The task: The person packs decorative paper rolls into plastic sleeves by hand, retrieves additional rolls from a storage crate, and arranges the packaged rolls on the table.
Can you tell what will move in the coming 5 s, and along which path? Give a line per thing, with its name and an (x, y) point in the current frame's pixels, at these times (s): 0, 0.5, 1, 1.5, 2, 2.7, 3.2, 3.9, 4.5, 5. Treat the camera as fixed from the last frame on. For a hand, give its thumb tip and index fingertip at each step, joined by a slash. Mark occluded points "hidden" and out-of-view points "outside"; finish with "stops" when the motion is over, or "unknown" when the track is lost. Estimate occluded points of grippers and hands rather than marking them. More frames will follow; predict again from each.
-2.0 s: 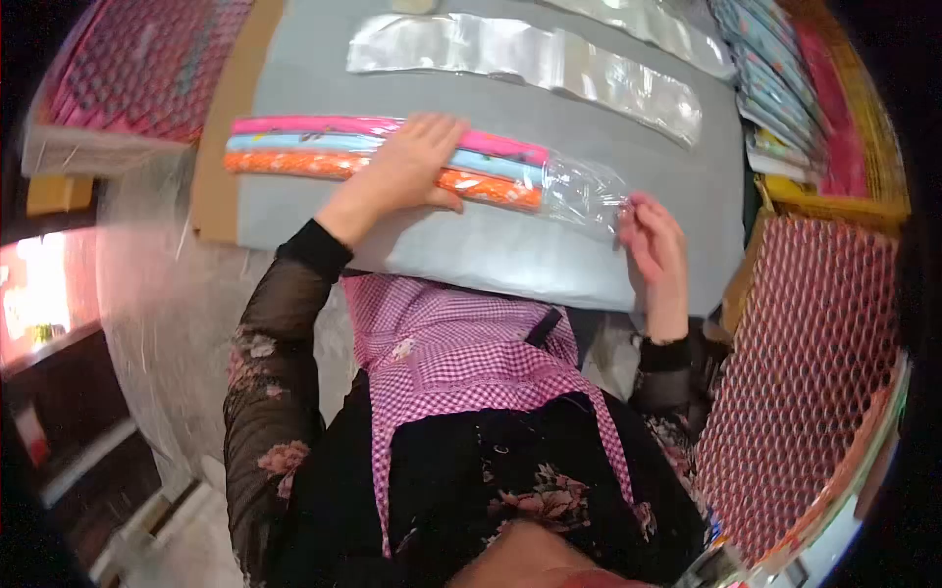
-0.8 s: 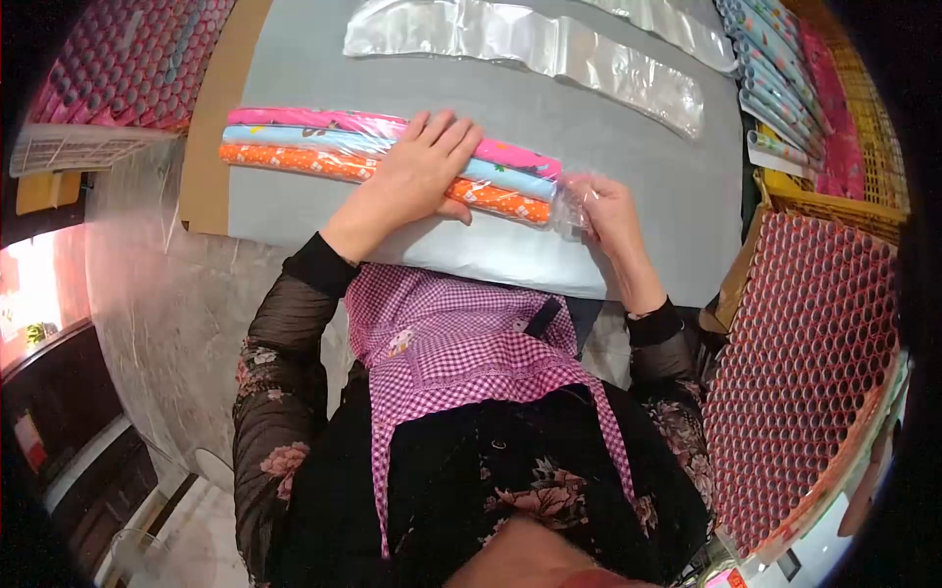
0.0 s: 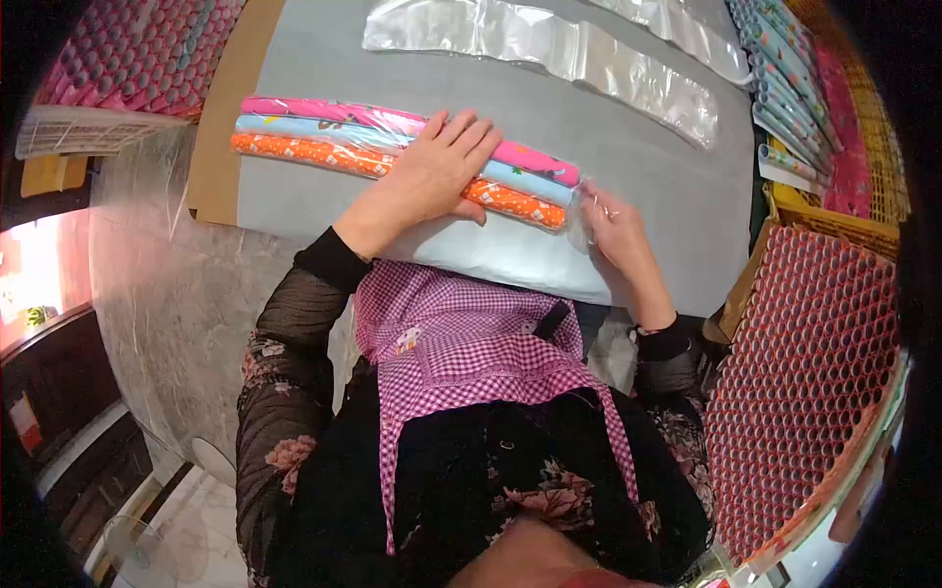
pink, blue and orange paper rolls in a clear sleeve: (405, 153) (407, 150) (411, 151) (398, 147) (390, 143) (392, 138) (382, 147) (397, 148) (385, 143) (385, 144)
right hand: (589, 201)/(586, 184) (608, 212)/(601, 202) (591, 213)/(574, 203) (591, 184)/(587, 210) (575, 182)/(583, 195) (576, 177)/(595, 186) (581, 176)/(588, 186) (585, 181)/(585, 193) (566, 201)/(571, 208) (572, 189)/(583, 197)

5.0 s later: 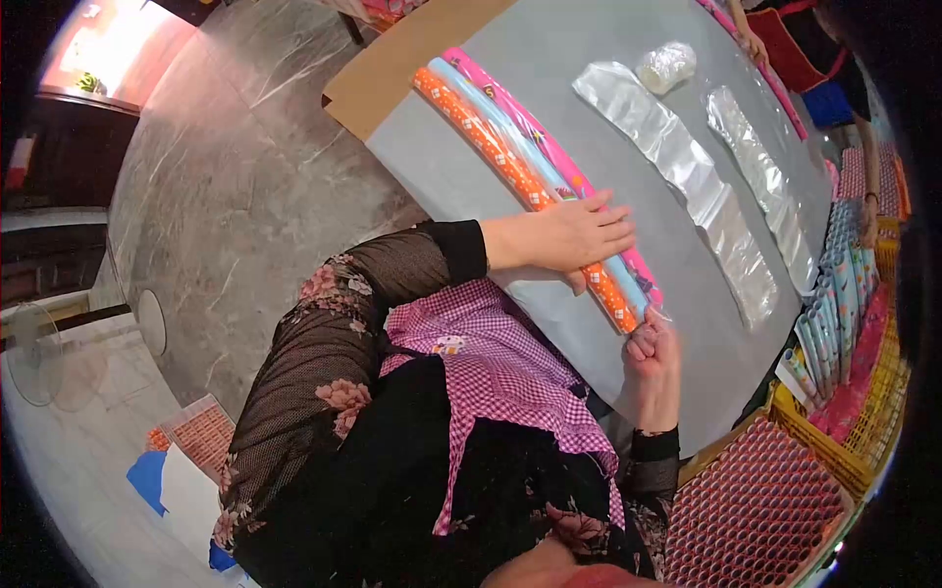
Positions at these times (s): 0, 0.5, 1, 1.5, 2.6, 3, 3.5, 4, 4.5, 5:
pink, blue and orange paper rolls in a clear sleeve: (542, 176) (554, 188) (550, 183) (547, 176) (567, 198) (569, 201) (554, 185) (549, 177) (550, 182) (556, 189)
right hand: (651, 306)/(654, 317) (651, 311)/(649, 324) (632, 325)/(627, 331) (638, 320)/(637, 331) (727, 364)/(723, 354) (653, 326)/(653, 322) (648, 308)/(645, 324) (650, 305)/(650, 318) (658, 305)/(651, 315) (657, 298)/(649, 309)

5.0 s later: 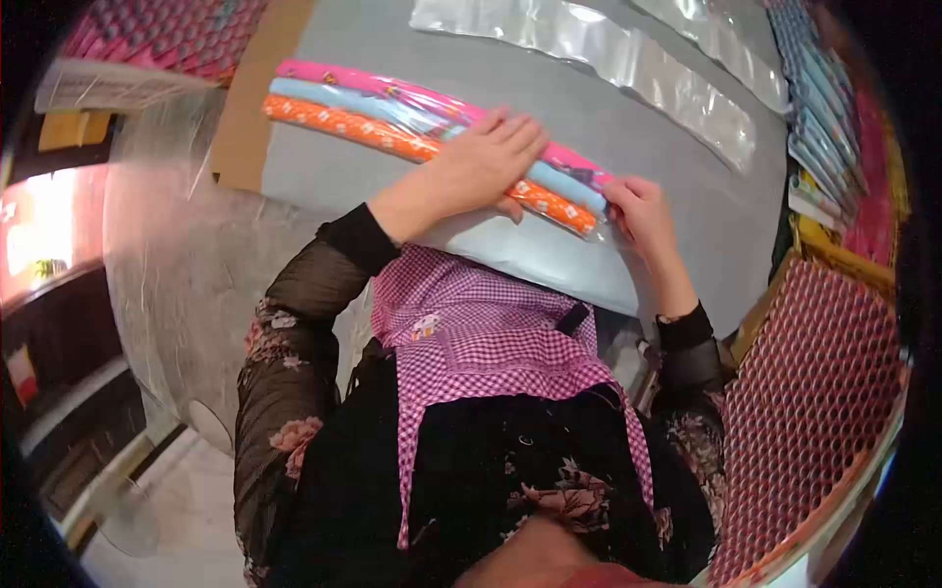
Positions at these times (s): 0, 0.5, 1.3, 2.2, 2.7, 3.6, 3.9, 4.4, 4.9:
pink, blue and orange paper rolls in a clear sleeve: (439, 132) (461, 139) (439, 123) (474, 146) (454, 130) (458, 123) (445, 120) (457, 123) (444, 123)
left hand: (511, 214)/(546, 139) (512, 215)/(548, 138) (275, 89)/(269, 92) (509, 174)/(526, 115) (526, 129)/(528, 80) unknown
right hand: (609, 185)/(606, 200) (611, 244)/(636, 186) (614, 214)/(618, 206) (604, 234)/(600, 227) (594, 200)/(592, 194) (597, 195)/(591, 188) (599, 194)/(596, 189) (599, 191)/(600, 188) (597, 198)/(606, 191)

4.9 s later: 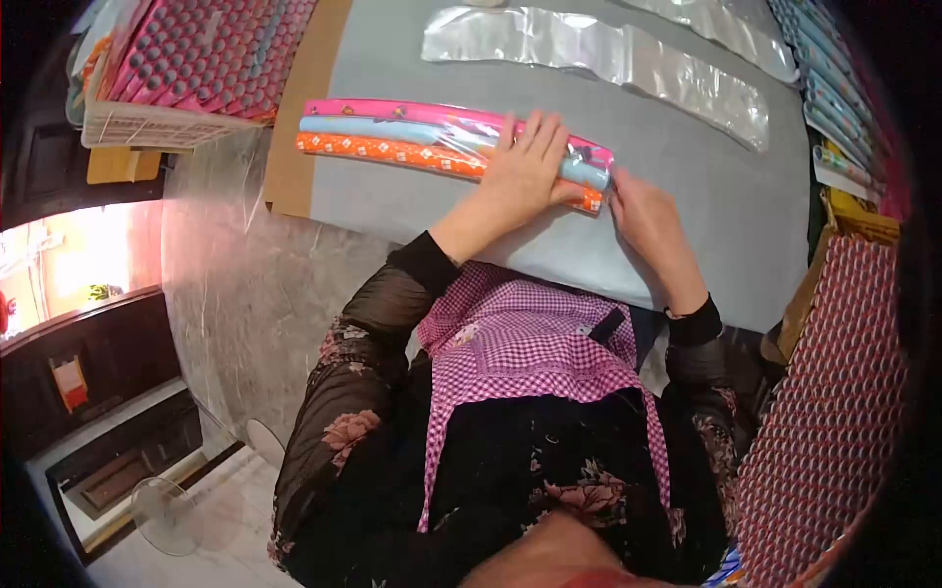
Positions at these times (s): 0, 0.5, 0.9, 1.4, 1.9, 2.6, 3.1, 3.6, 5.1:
right hand: (612, 195)/(621, 187) (630, 176)/(633, 171) (612, 164)/(614, 175) (611, 162)/(615, 174) (614, 160)/(624, 172) (616, 157)/(621, 173) (608, 182)/(612, 194) (608, 178)/(614, 190) (626, 190)/(628, 188)

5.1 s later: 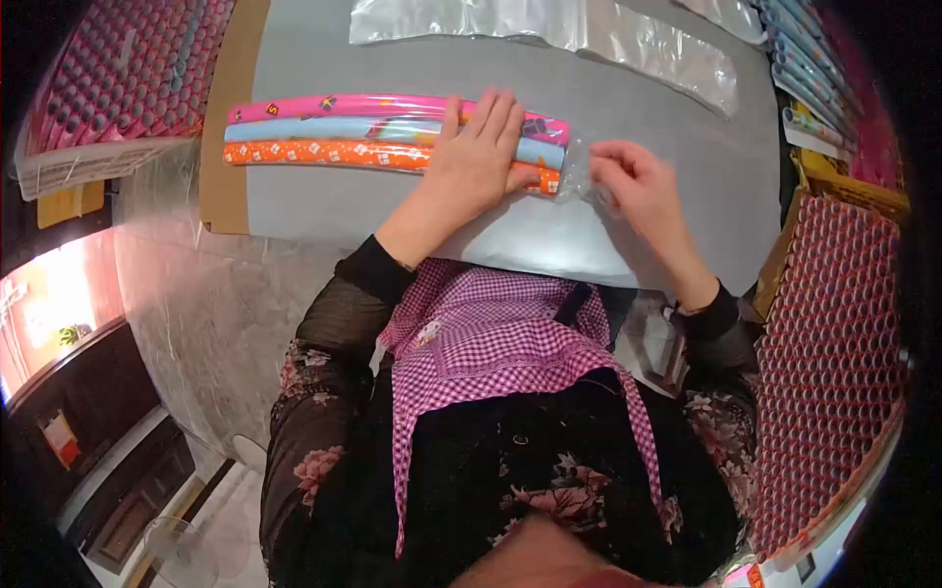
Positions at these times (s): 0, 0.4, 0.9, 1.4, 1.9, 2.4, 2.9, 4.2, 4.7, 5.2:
pink, blue and orange paper rolls in a clear sleeve: (397, 132) (396, 132) (389, 132) (385, 132) (383, 128) (387, 125) (413, 134) (374, 133) (374, 129) (396, 124)
right hand: (589, 169)/(591, 164) (589, 191)/(596, 153) (581, 169)/(584, 186) (571, 174)/(574, 193) (557, 173)/(558, 182) (554, 170)/(562, 184) (584, 161)/(588, 180) (571, 164)/(575, 156) (572, 153)/(578, 156) (604, 149)/(606, 154)

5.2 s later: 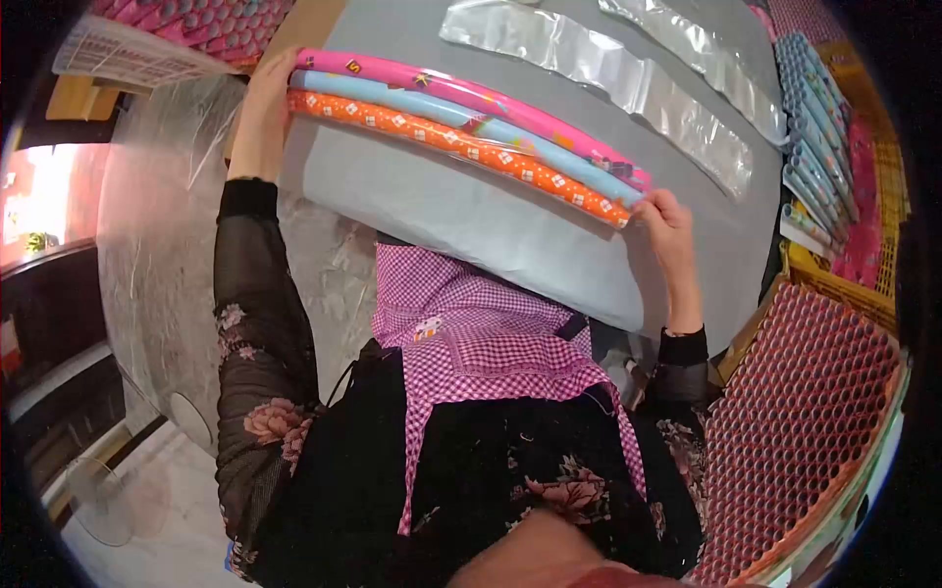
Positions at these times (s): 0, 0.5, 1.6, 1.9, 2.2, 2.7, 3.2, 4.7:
pink, blue and orange paper rolls in a clear sleeve: (471, 126) (467, 167) (489, 133) (486, 139) (482, 132) (490, 137) (476, 134) (465, 132)
left hand: (292, 51)/(307, 48) (228, 126)/(256, 99) (295, 62)/(308, 72) (321, 61)/(303, 63) (608, 205)/(616, 186) (626, 210)/(643, 190) (621, 200)/(628, 192) (625, 206)/(628, 199)
right hand: (637, 204)/(636, 209) (650, 269)/(655, 261) (649, 187)/(645, 197) (624, 183)/(619, 196) (608, 179)/(605, 192) (625, 188)/(634, 196) (638, 199)/(638, 198) (656, 215)/(651, 207)

